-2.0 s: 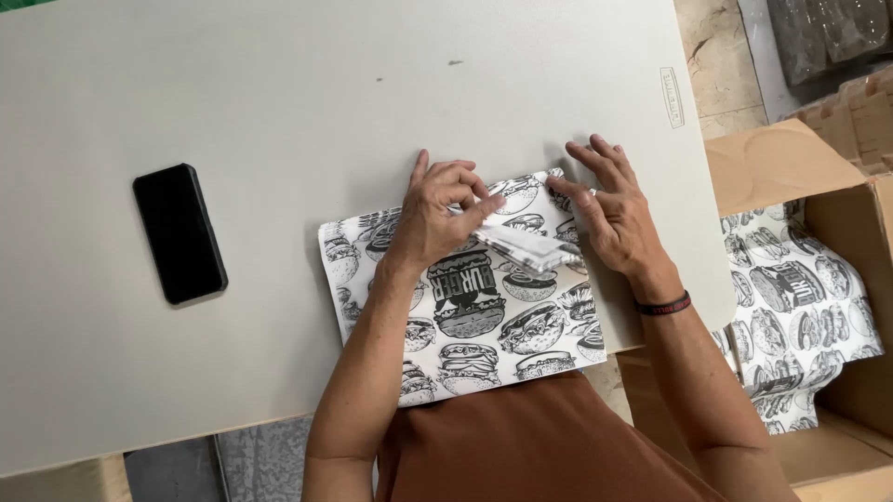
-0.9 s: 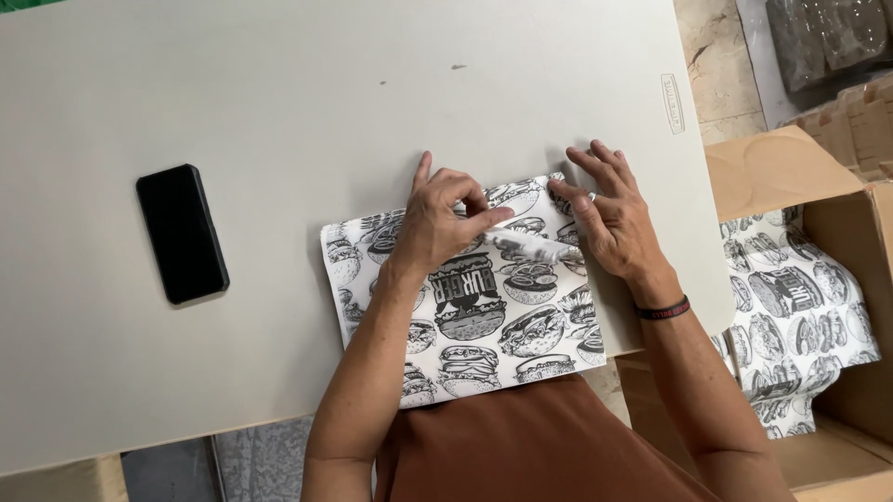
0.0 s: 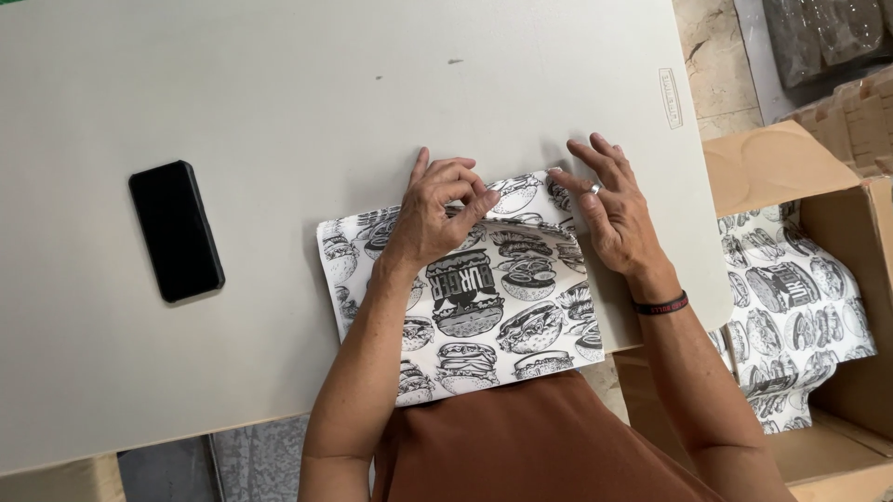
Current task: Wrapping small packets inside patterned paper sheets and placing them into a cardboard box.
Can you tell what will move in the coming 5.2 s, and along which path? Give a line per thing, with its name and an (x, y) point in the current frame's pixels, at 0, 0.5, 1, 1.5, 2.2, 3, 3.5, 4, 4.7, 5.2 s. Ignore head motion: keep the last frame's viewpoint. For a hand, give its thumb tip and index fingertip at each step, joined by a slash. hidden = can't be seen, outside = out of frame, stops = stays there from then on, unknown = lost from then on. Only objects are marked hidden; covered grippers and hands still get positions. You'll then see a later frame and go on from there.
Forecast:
left hand: (502, 196)/(476, 221) (501, 199)/(476, 221) (488, 203)/(476, 218) (506, 216)/(483, 214) (509, 217)/(481, 221) (509, 209)/(480, 226) (505, 216)/(493, 194) (492, 216)/(490, 211) (481, 219)/(487, 216) (473, 222)/(478, 229)
right hand: (585, 196)/(550, 174) (584, 196)/(551, 173) (585, 196)/(549, 174) (561, 206)/(534, 183) (566, 201)/(540, 180) (576, 196)/(546, 182) (582, 202)/(559, 159) (597, 197)/(560, 165) (594, 195)/(561, 164) (588, 195)/(556, 170)

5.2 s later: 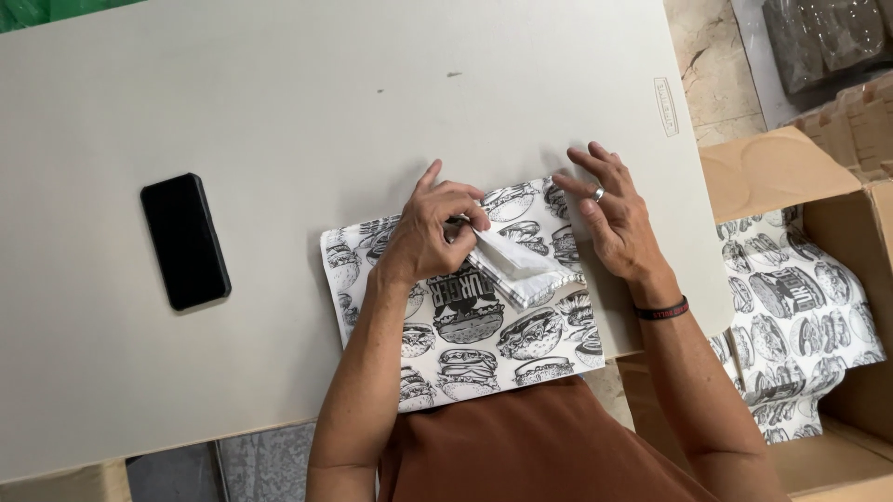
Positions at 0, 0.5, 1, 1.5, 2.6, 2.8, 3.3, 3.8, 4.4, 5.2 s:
left hand: (472, 229)/(477, 235) (500, 222)/(478, 230) (504, 225)/(494, 195) (494, 230)/(490, 224) (501, 225)/(476, 236) (506, 234)/(478, 232) (503, 230)/(490, 218) (507, 228)/(493, 207) (505, 212)/(477, 235) (496, 222)/(488, 216)
right hand: (583, 201)/(553, 177) (564, 207)/(545, 188) (553, 227)/(559, 164) (551, 222)/(557, 236) (563, 212)/(547, 183) (554, 220)/(539, 186) (587, 210)/(553, 173) (561, 217)/(539, 189) (578, 209)/(545, 187) (553, 223)/(545, 201)

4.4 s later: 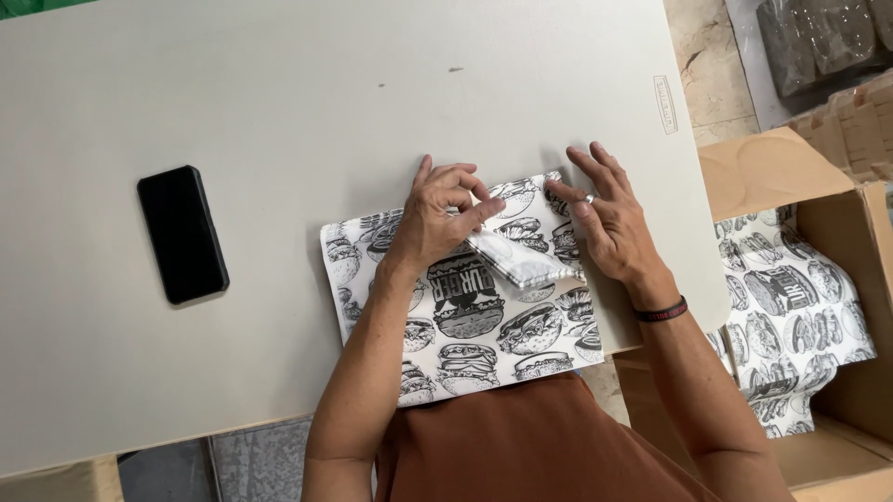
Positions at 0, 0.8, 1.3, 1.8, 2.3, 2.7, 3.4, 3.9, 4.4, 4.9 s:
stack of burger-print paper sheets: (463, 290) (464, 291) (464, 291) (464, 296) (461, 294) (466, 292) (470, 294) (509, 294) (507, 305) (520, 303)
left hand: (507, 208)/(479, 230) (497, 218)/(490, 212) (489, 216)/(496, 210) (503, 213)/(476, 235) (512, 224)/(502, 210) (507, 219)/(505, 212) (520, 224)/(514, 200) (529, 215)/(524, 209) (520, 218)/(522, 213) (533, 215)/(533, 217)
right hand: (579, 204)/(547, 183) (554, 219)/(547, 197) (573, 197)/(558, 217) (543, 212)/(548, 218) (541, 221)/(561, 227) (546, 216)/(567, 232) (548, 215)/(575, 234) (567, 222)/(569, 218) (567, 230)/(580, 235) (578, 224)/(576, 226)

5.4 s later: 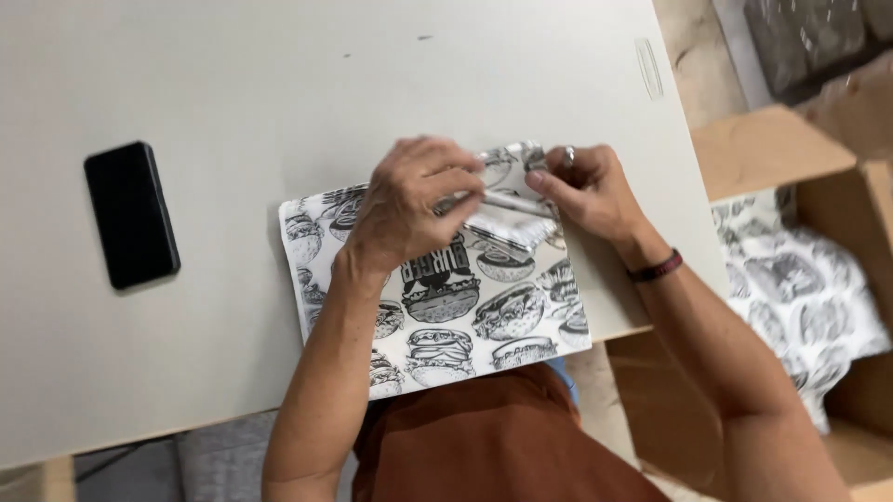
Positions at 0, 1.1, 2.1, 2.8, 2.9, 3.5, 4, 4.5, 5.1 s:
left hand: (482, 193)/(481, 192) (479, 188)/(476, 191) (490, 196)/(488, 200) (482, 207)/(477, 199) (493, 196)/(486, 164) (484, 193)/(465, 206) (485, 197)/(473, 182) (472, 173)/(463, 207) (493, 197)/(482, 162)
right hand: (522, 181)/(539, 196) (542, 184)/(550, 203) (547, 192)/(527, 199) (529, 185)/(545, 200) (532, 192)/(546, 204) (532, 197)/(520, 153) (550, 196)/(520, 150) (542, 184)/(519, 157) (555, 162)/(523, 129)

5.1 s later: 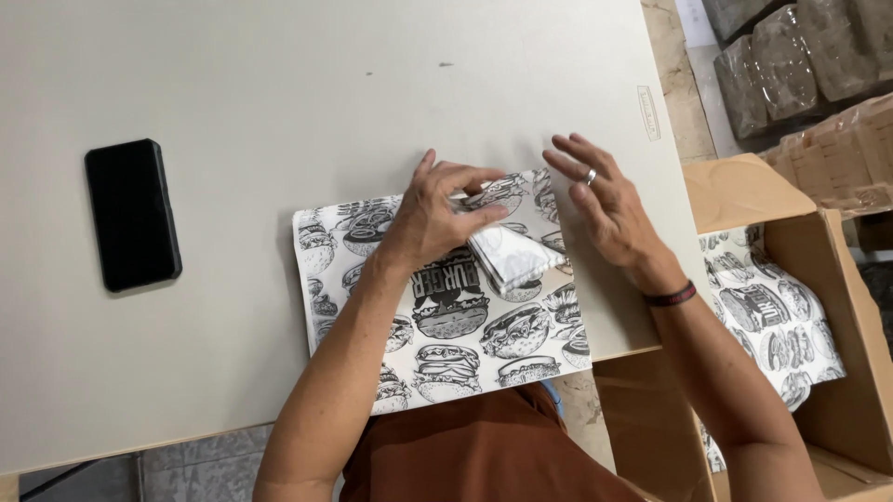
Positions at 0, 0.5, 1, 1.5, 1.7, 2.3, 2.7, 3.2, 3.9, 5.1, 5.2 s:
left hand: (512, 215)/(502, 181) (508, 212)/(484, 216) (508, 213)/(488, 167) (506, 198)/(481, 220) (504, 202)/(477, 215) (504, 188)/(481, 220) (502, 191)/(477, 213) (502, 191)/(481, 220) (499, 178)/(483, 199) (503, 188)/(480, 216) (501, 188)/(480, 216)
right hand: (575, 186)/(543, 153) (550, 208)/(532, 185) (573, 195)/(543, 175) (550, 202)/(528, 184) (549, 210)/(523, 187) (559, 198)/(532, 185) (555, 208)/(532, 181) (559, 199)/(534, 183) (576, 193)/(540, 177) (563, 195)/(533, 186) (562, 197)/(533, 188)

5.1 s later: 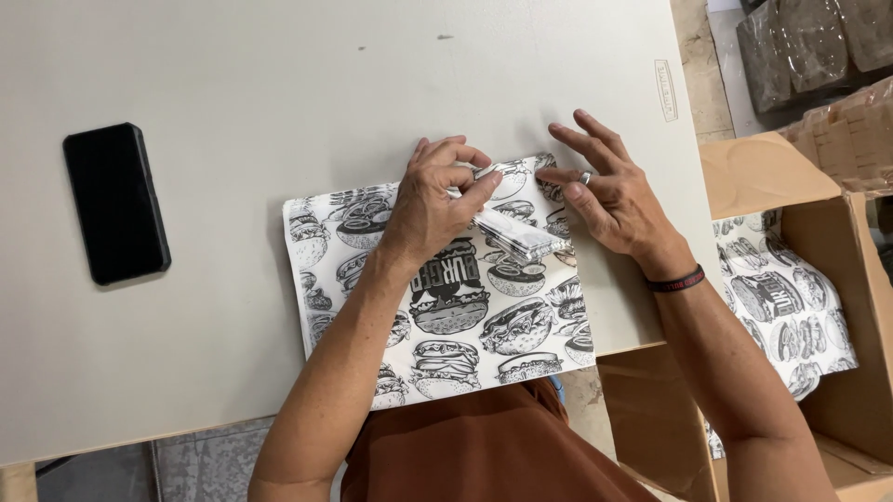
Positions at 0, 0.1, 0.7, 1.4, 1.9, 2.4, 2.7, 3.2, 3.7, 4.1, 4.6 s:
left hand: (504, 179)/(479, 209) (501, 179)/(479, 208) (507, 199)/(492, 180) (489, 204)/(495, 194) (466, 206)/(478, 200) (500, 212)/(483, 192) (502, 204)/(481, 169) (500, 182)/(470, 212) (499, 197)/(480, 180) (493, 202)/(485, 195) (485, 201)/(485, 196)
right hand: (568, 188)/(536, 176) (566, 190)/(536, 178) (580, 190)/(546, 153) (566, 195)/(554, 177) (572, 186)/(552, 175) (558, 190)/(539, 172) (549, 195)/(530, 178) (571, 181)/(539, 173) (556, 201)/(529, 177) (581, 183)/(548, 155) (576, 183)/(547, 155)

